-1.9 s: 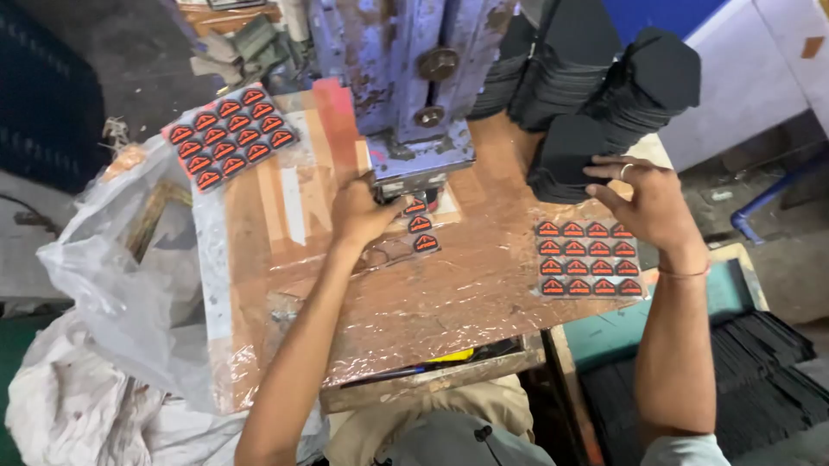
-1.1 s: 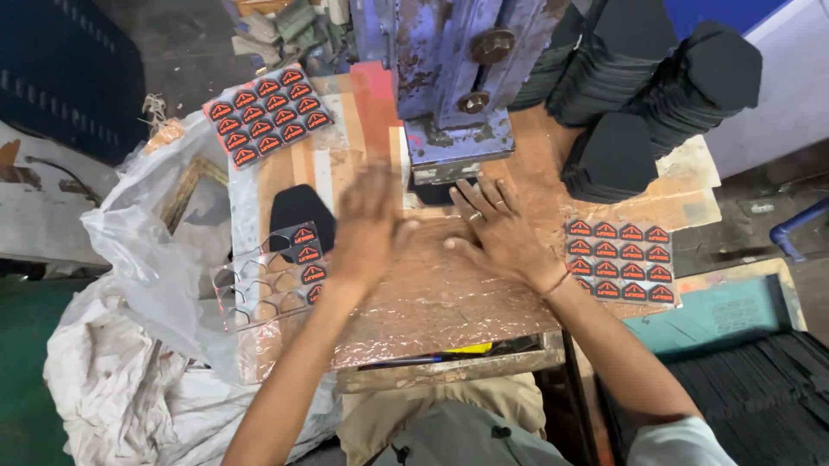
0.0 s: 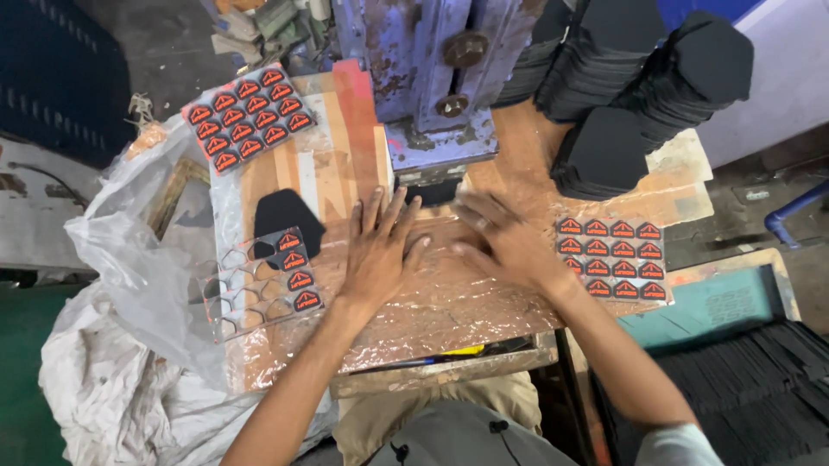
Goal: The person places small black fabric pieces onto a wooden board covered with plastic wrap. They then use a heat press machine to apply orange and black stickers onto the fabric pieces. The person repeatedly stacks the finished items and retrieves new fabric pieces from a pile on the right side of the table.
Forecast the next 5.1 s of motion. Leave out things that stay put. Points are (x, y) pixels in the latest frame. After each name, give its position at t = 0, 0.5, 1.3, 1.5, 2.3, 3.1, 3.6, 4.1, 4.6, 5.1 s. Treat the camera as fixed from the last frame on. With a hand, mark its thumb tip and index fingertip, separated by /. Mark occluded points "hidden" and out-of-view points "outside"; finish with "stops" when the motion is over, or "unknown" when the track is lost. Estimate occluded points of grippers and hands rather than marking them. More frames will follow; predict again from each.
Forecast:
mostly used clear sticker sheet: (263, 282) (263, 282) (263, 282) (263, 282) (229, 304) (364, 341) (557, 280) (573, 270) (600, 262) (600, 262)
sheet of orange and black stickers: (611, 260) (613, 270) (472, 201) (471, 201) (474, 205) (474, 205) (474, 205) (474, 205) (450, 224) (296, 288)
black fabric piece: (288, 224) (288, 224) (288, 224) (288, 224) (226, 243) (407, 259) (209, 256) hidden hidden hidden
black fabric piece: (435, 192) (428, 195) (411, 194) (413, 194) (415, 198) (415, 198) (415, 198) (415, 198) (383, 183) (240, 243)
black fabric piece: hidden hidden hidden hidden hidden hidden hidden hidden (610, 155) (442, 247)
left hand: (426, 241)/(415, 200) (422, 243)/(410, 202) (423, 244)/(412, 200) (425, 242)/(411, 199) (240, 255)/(208, 240) (409, 250)/(407, 237) (211, 256)/(146, 237) (385, 204)/(341, 152) (407, 208)/(379, 150) (260, 252)/(185, 216)
right hand: (455, 250)/(458, 208) (644, 272)/(659, 250) (499, 202)/(505, 184) (498, 202)/(504, 189) (533, 259)/(533, 248) (421, 381)/(412, 367) (601, 244)/(607, 227) (625, 238)/(632, 222) (617, 206)/(626, 174) (454, 330)/(461, 272)

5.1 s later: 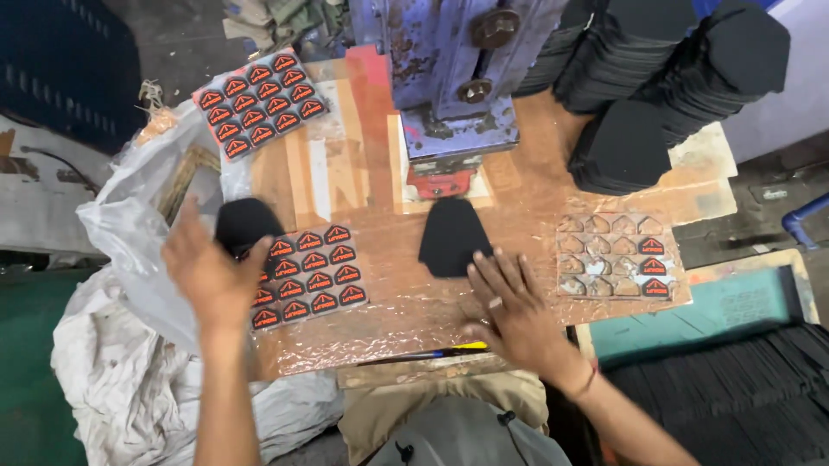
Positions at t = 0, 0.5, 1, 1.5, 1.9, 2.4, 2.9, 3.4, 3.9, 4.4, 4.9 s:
mostly used clear sticker sheet: (613, 256) (613, 256) (613, 256) (627, 255) (374, 238) (403, 186) stops
sheet of orange and black stickers: (304, 277) (289, 276) (289, 276) (289, 276) (289, 276) (289, 276) (289, 276) (299, 273) (416, 319) (411, 413) (560, 267)
black fabric piece: (249, 230) (241, 235) (241, 235) (241, 235) (241, 235) (241, 235) (241, 235) (249, 221) (356, 287) (405, 242) (177, 241)
black fabric piece: (453, 238) (441, 184) (440, 182) (442, 185) (435, 177) (433, 184) stops
left hand: (269, 240)/(193, 201) (433, 227)/(422, 178) (432, 231)/(421, 187) (428, 233)/(417, 189) (431, 244)/(415, 185) (418, 228)/(415, 185) (418, 225)/(416, 184) (288, 239)/(251, 214) (371, 305)/(360, 268) (409, 230)/(400, 223) (182, 263)/(148, 258)
right hand: (464, 323)/(472, 265) (456, 227)/(461, 178) (456, 227)/(461, 184) (688, 289)/(690, 275) (417, 237)/(405, 225) (454, 200)/(458, 178) (455, 198)/(456, 179) (490, 249)/(486, 233) (439, 321)/(434, 258) (446, 415)/(433, 406) (599, 246)/(610, 233)

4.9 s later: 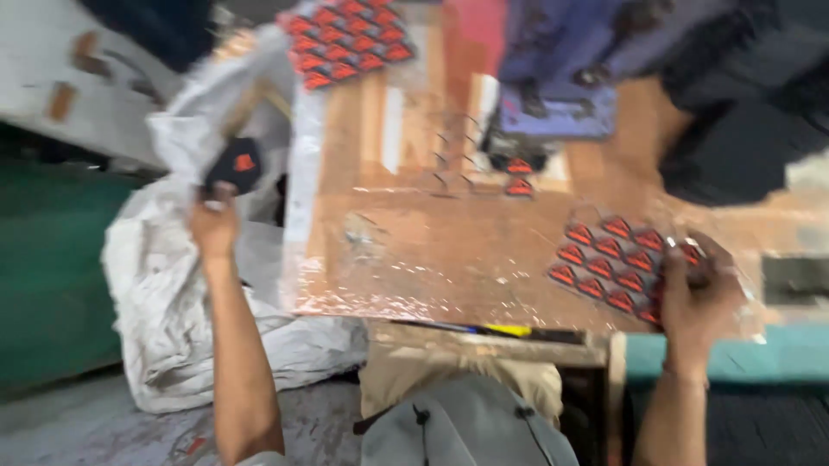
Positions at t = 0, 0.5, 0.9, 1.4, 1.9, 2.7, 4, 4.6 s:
mostly used clear sticker sheet: (479, 160) (488, 167) (513, 152) (362, 206) (336, 203) stops
sheet of orange and black stickers: (622, 267) (657, 260) (699, 270) (699, 270) (699, 270) (731, 306) (563, 145) (559, 153)
black fabric piece: (514, 160) (507, 142) (529, 137) (377, 160) (357, 160) stops
black fabric piece: hidden hidden (757, 125) (529, 212) (521, 145) (521, 143) (499, 144) (493, 150)
left hand: (237, 190)/(206, 179) (506, 149)/(496, 98) (525, 136)/(529, 107) (384, 194)/(353, 139) (500, 189)/(497, 139) (498, 192)/(496, 148) (504, 201)/(498, 155) (453, 183)/(451, 134)
right hand: (671, 253)/(686, 242) (701, 241)/(722, 223) (740, 196)/(774, 156) (558, 272)/(577, 249) (527, 204)/(546, 146) (753, 318)/(761, 310) (595, 148)/(604, 140) (605, 191)/(620, 160)

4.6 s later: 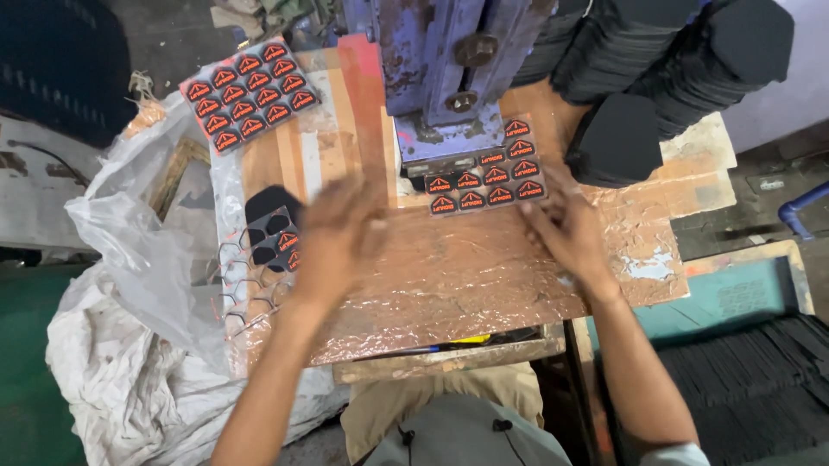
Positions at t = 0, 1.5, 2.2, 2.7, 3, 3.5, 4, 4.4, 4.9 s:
mostly used clear sticker sheet: (259, 269) (536, 235) (604, 252) (604, 252) (604, 252) (604, 252) (604, 252) (633, 275) (359, 228)
sheet of orange and black stickers: (484, 171) (484, 171) (476, 177) (360, 263) (289, 264) (276, 263) stops
black fabric piece: (275, 223) (208, 225) hidden hidden hidden hidden hidden hidden hidden
black fabric piece: (421, 181) (421, 181) (415, 171) (296, 246) (229, 238) stops
black fabric piece: hidden hidden hidden (608, 140) (472, 233) (433, 180) (440, 181) (439, 180) (441, 172)
left hand: (382, 225)/(370, 180) (250, 239)/(246, 222) (434, 172)/(416, 128) (317, 264)/(307, 240) (253, 260)/(206, 232) (429, 224)/(415, 175) (430, 229)/(418, 186) (426, 230)/(415, 187) (424, 240)/(423, 197)
right hand: (525, 207)/(533, 176) (589, 246)/(598, 227) (655, 254)/(682, 234) (628, 191)/(632, 163) (502, 290)/(488, 268) (445, 236)/(454, 176) (459, 225)/(463, 177) (690, 304)/(690, 304) (409, 218)/(397, 203)

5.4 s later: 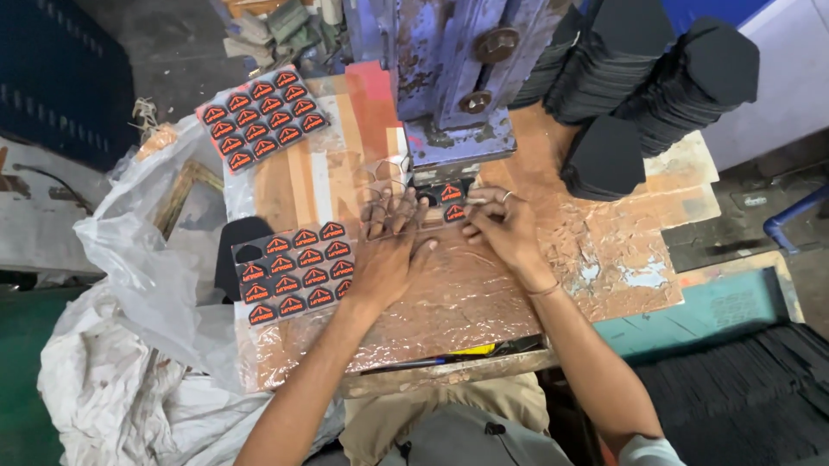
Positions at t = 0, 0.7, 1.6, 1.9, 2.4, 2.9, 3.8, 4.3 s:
mostly used clear sticker sheet: (412, 197) (402, 176) (414, 170) (414, 170) (414, 170) (414, 170) (414, 170) (409, 203)
sheet of orange and black stickers: (295, 272) (295, 272) (295, 272) (274, 301) (419, 271) (528, 286) (612, 260) (617, 254)
black fabric piece: (244, 254) (244, 254) (244, 254) (213, 281) (377, 240) (385, 249) hidden hidden
left hand: (433, 244)/(422, 200) (429, 236)/(418, 196) (371, 245)/(352, 204) (235, 301)/(200, 304) (391, 268)/(375, 242) (403, 293)/(354, 214) (422, 208)/(412, 171) (401, 225)/(411, 191)
right hand: (469, 213)/(467, 197) (454, 198)/(455, 192) (472, 231)/(474, 231) (496, 270)/(498, 257) (448, 282)/(457, 274) (555, 282)/(558, 282) (648, 250)/(670, 232) (612, 197)/(617, 176)

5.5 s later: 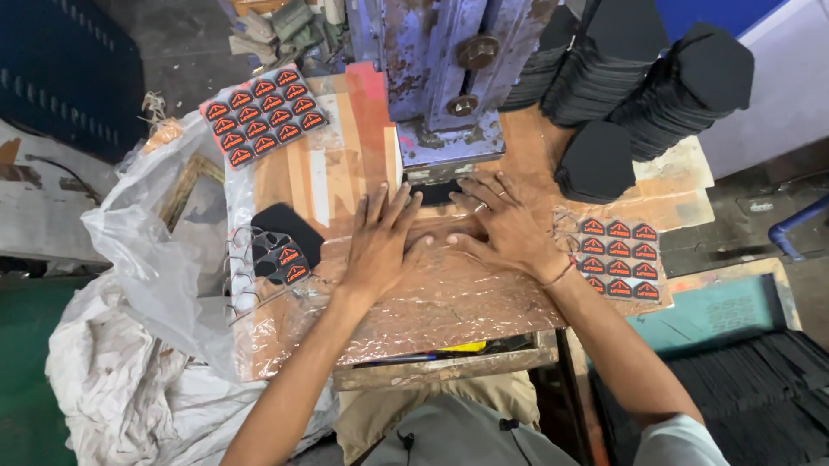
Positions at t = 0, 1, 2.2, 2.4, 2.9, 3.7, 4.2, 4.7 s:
mostly used clear sticker sheet: (266, 265) (266, 265) (266, 265) (266, 265) (296, 286) (423, 403) (512, 243) (557, 256)
sheet of orange and black stickers: (609, 259) (458, 237) (474, 172) (474, 174) (451, 182) (451, 182) (451, 182) (457, 186)
black fabric piece: (286, 241) (286, 241) (286, 241) (286, 241) (315, 260) (380, 277) (178, 257) hidden
black fabric piece: (437, 192) (436, 189) (420, 191) (420, 191) (402, 200) (402, 200) (402, 200) (405, 181)
left hand: (430, 242)/(417, 196) (418, 247)/(417, 197) (426, 237)/(419, 200) (426, 236)/(419, 198) (312, 269)/(302, 257) (380, 242)/(377, 239) (223, 270)/(221, 251) (439, 192)/(412, 149)
right hand: (450, 242)/(454, 194) (495, 246)/(493, 224) (500, 174)/(501, 161) (501, 175)/(504, 164) (502, 255)/(502, 238) (444, 392)/(439, 381) (558, 237)/(558, 222) (612, 249)/(613, 237)

